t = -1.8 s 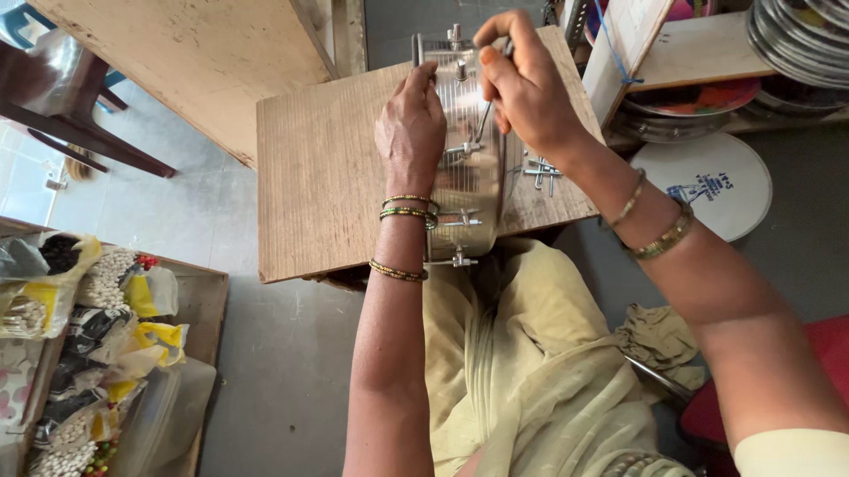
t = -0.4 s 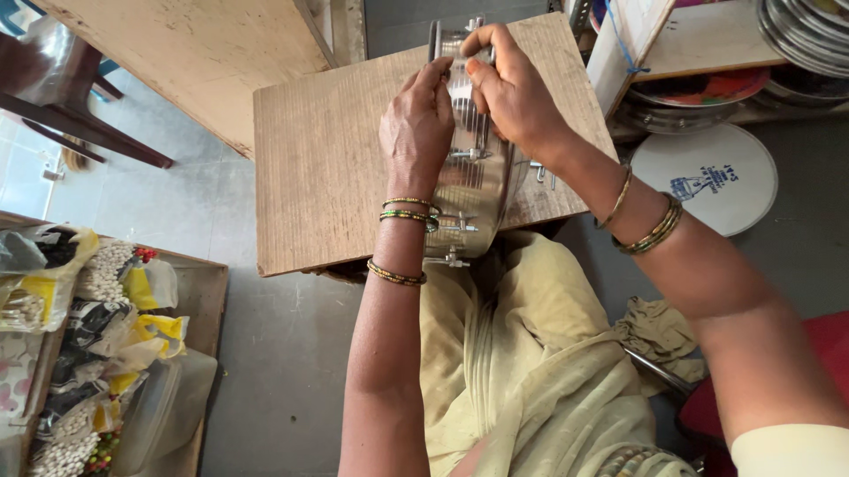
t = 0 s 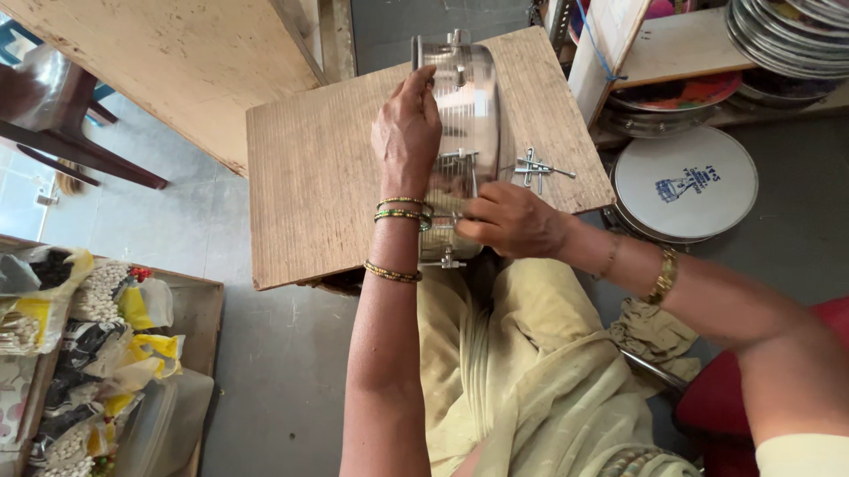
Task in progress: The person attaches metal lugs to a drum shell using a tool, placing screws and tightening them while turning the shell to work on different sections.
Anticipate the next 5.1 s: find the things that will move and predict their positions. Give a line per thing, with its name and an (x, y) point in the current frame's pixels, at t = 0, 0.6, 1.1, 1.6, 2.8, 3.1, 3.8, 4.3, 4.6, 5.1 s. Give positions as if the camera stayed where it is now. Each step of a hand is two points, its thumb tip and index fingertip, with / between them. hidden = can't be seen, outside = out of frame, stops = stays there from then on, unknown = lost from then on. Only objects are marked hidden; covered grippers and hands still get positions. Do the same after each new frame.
steel drum shell: (460, 148) (455, 147) (454, 153) (446, 155) stops
small steel spanner: (474, 188) (465, 106) (461, 187) (461, 108) (479, 148) (463, 159) (461, 175) (461, 173) (476, 179) (463, 155)
left hand: (426, 88)/(432, 69) (421, 91)/(426, 70) (419, 89)/(424, 71) (406, 96)/(412, 75) (402, 96)/(406, 77) (402, 99)/(406, 79) (403, 100)/(403, 76) (405, 98)/(405, 77) (403, 97)/(402, 76) (408, 94)/(409, 74)
right hand: (472, 224)/(462, 226) (455, 65)/(452, 66) (457, 218)/(443, 220) (453, 67)/(448, 63) (471, 155)/(464, 146) (454, 165)/(447, 148) (471, 194)/(454, 132) (480, 192)/(461, 123) (495, 195)/(467, 138) (468, 160)/(461, 135)

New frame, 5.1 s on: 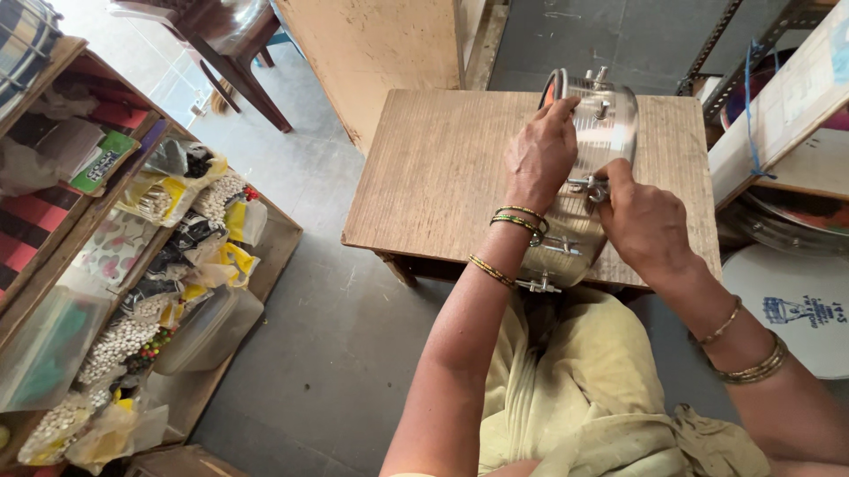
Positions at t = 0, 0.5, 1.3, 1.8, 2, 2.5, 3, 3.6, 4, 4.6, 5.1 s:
steel drum shell: (581, 183) (583, 181) (579, 179) (580, 175) (582, 177) (586, 176) (585, 172) (591, 162) (584, 155) (561, 155) (557, 152)
small steel spanner: (598, 191) (603, 192) (602, 202) (597, 193) (593, 206) (605, 206) (612, 167) (623, 138) (622, 133) (613, 151) (606, 161)
left hand: (567, 118)/(575, 101) (572, 117)/(580, 98) (561, 114)/(566, 97) (563, 110)/(571, 93) (565, 109)/(571, 93) (568, 111)/(576, 93) (575, 131)/(554, 106) (562, 146)/(553, 129) (550, 142)/(547, 117) (523, 153)/(529, 115) (523, 171)/(546, 125)
right hand: (602, 197)/(604, 171) (609, 203)/(611, 152) (602, 211)/(618, 147) (593, 195)/(615, 139) (589, 216)/(606, 163) (602, 209)/(615, 164) (603, 165)/(609, 147) (607, 140)/(618, 122) (607, 133)/(615, 120) (615, 149)/(619, 149) (605, 157)/(607, 171)

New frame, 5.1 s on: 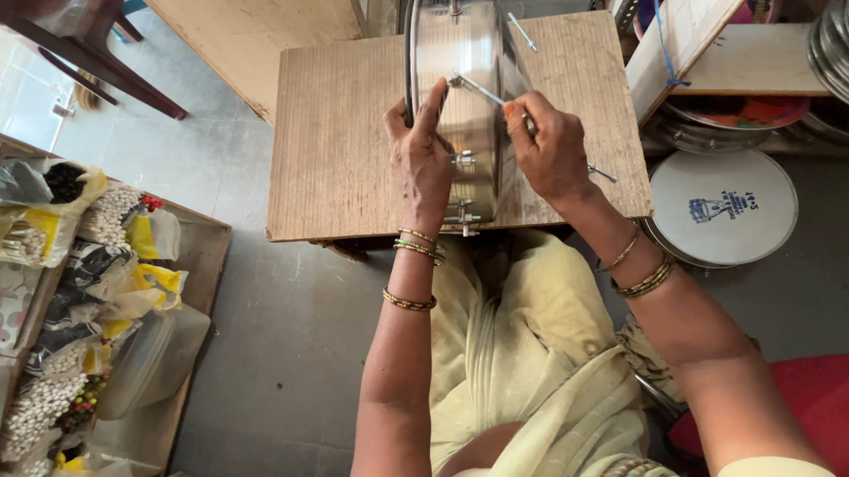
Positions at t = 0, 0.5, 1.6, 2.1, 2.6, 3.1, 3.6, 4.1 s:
steel drum shell: (458, 109) (452, 108) (441, 113) (449, 106) (487, 139) (494, 119) (507, 113) (508, 113)
small steel spanner: (511, 109) (500, 70) (586, 161) (573, 173) (569, 161) (562, 143) (552, 115) (554, 117)
steel tension hook bolt: hidden hidden (446, 165) (458, 179) (487, 182) (493, 132) (503, 104) (505, 102)
left hand: (428, 135)/(438, 81) (427, 141)/(435, 86) (457, 173)/(434, 170) (472, 183)/(439, 190) (499, 184)/(465, 182) (470, 135)/(487, 103) (486, 99)/(501, 74) (483, 102)/(496, 70)
right hand: (508, 104)/(514, 118) (481, 53)/(498, 75) (593, 132)/(589, 156) (602, 154)/(592, 168) (548, 155)/(543, 145) (546, 114)/(546, 103) (528, 111)/(533, 85) (533, 110)/(540, 94)

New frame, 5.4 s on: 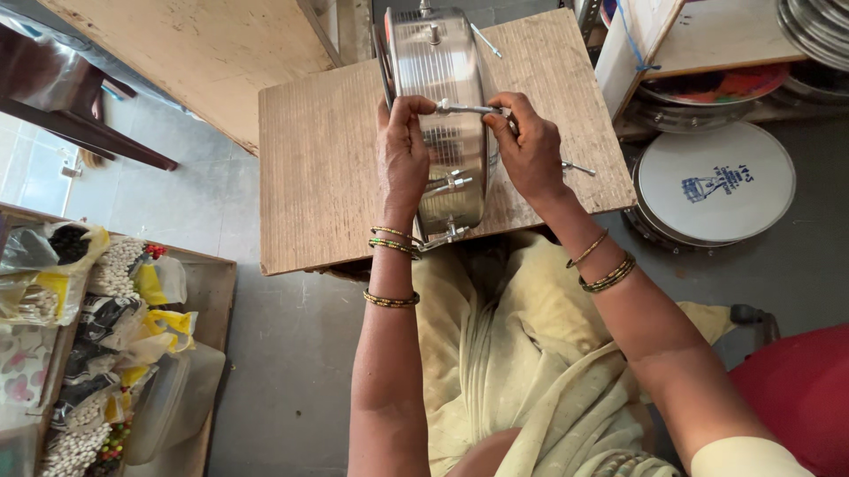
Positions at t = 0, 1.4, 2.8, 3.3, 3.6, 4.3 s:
steel drum shell: (440, 126) (437, 124) (424, 130) stops
steel tension hook bolt: (467, 109) (467, 100) (448, 106) (450, 100) stops
left hand: (414, 112)/(428, 108) (411, 114)/(428, 108) (398, 116)/(414, 109) (400, 114)/(415, 105) (399, 116)/(416, 88) (401, 120)/(422, 94)
right hand: (485, 115)/(495, 101) (491, 99)/(484, 100) (456, 110)/(457, 94) (462, 99)/(459, 89) stops

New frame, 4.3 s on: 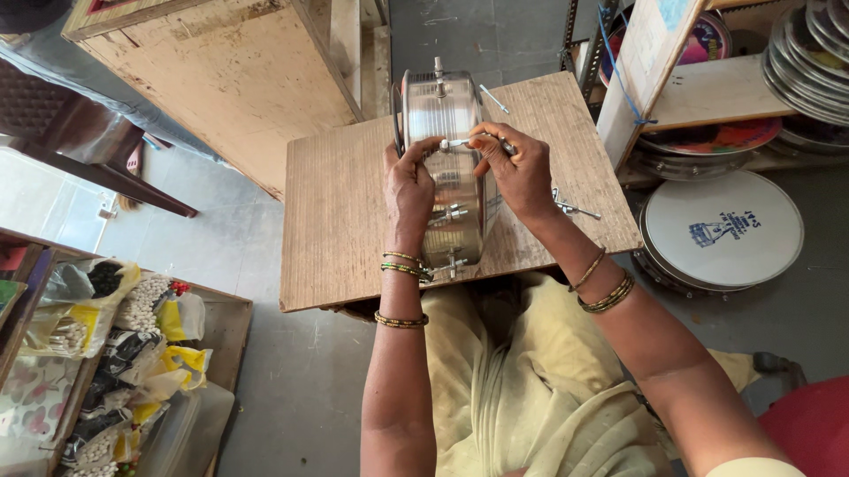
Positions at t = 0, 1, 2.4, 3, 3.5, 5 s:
small steel spanner: (505, 147) (506, 148) (476, 180) (481, 163) (481, 155) (515, 186)
steel tension hook bolt: (459, 143) (461, 144) (443, 152) (451, 150) (457, 149) (466, 144)
left hand: (419, 161)/(438, 139) (452, 155)/(439, 138) (443, 156)/(430, 143) (446, 162)/(438, 146) (448, 150)/(438, 143) (452, 147)/(441, 144)
right hand: (471, 142)/(469, 135) (471, 144)/(471, 134) (478, 176)/(452, 157) (470, 156)/(466, 138) (467, 151)/(463, 134) (492, 132)/(488, 139)

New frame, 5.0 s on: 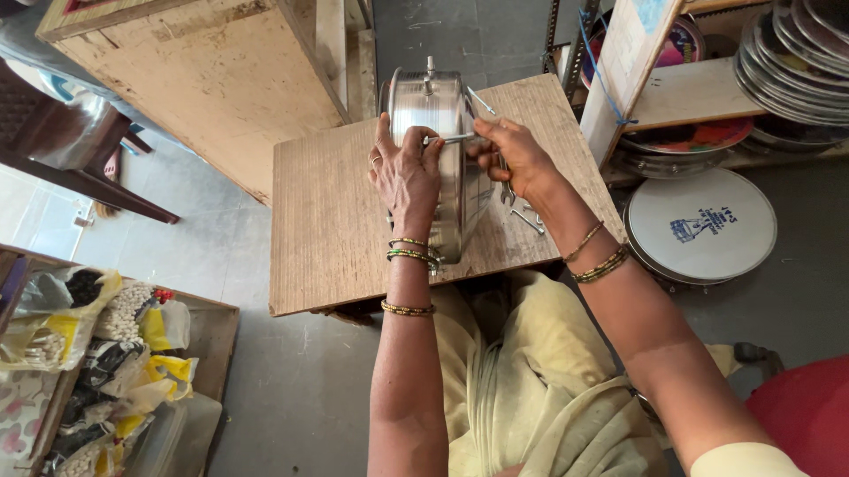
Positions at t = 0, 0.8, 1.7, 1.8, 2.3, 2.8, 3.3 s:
small steel spanner: (504, 179) (512, 183) (508, 184) (508, 184) (506, 183) (505, 193) (497, 201)

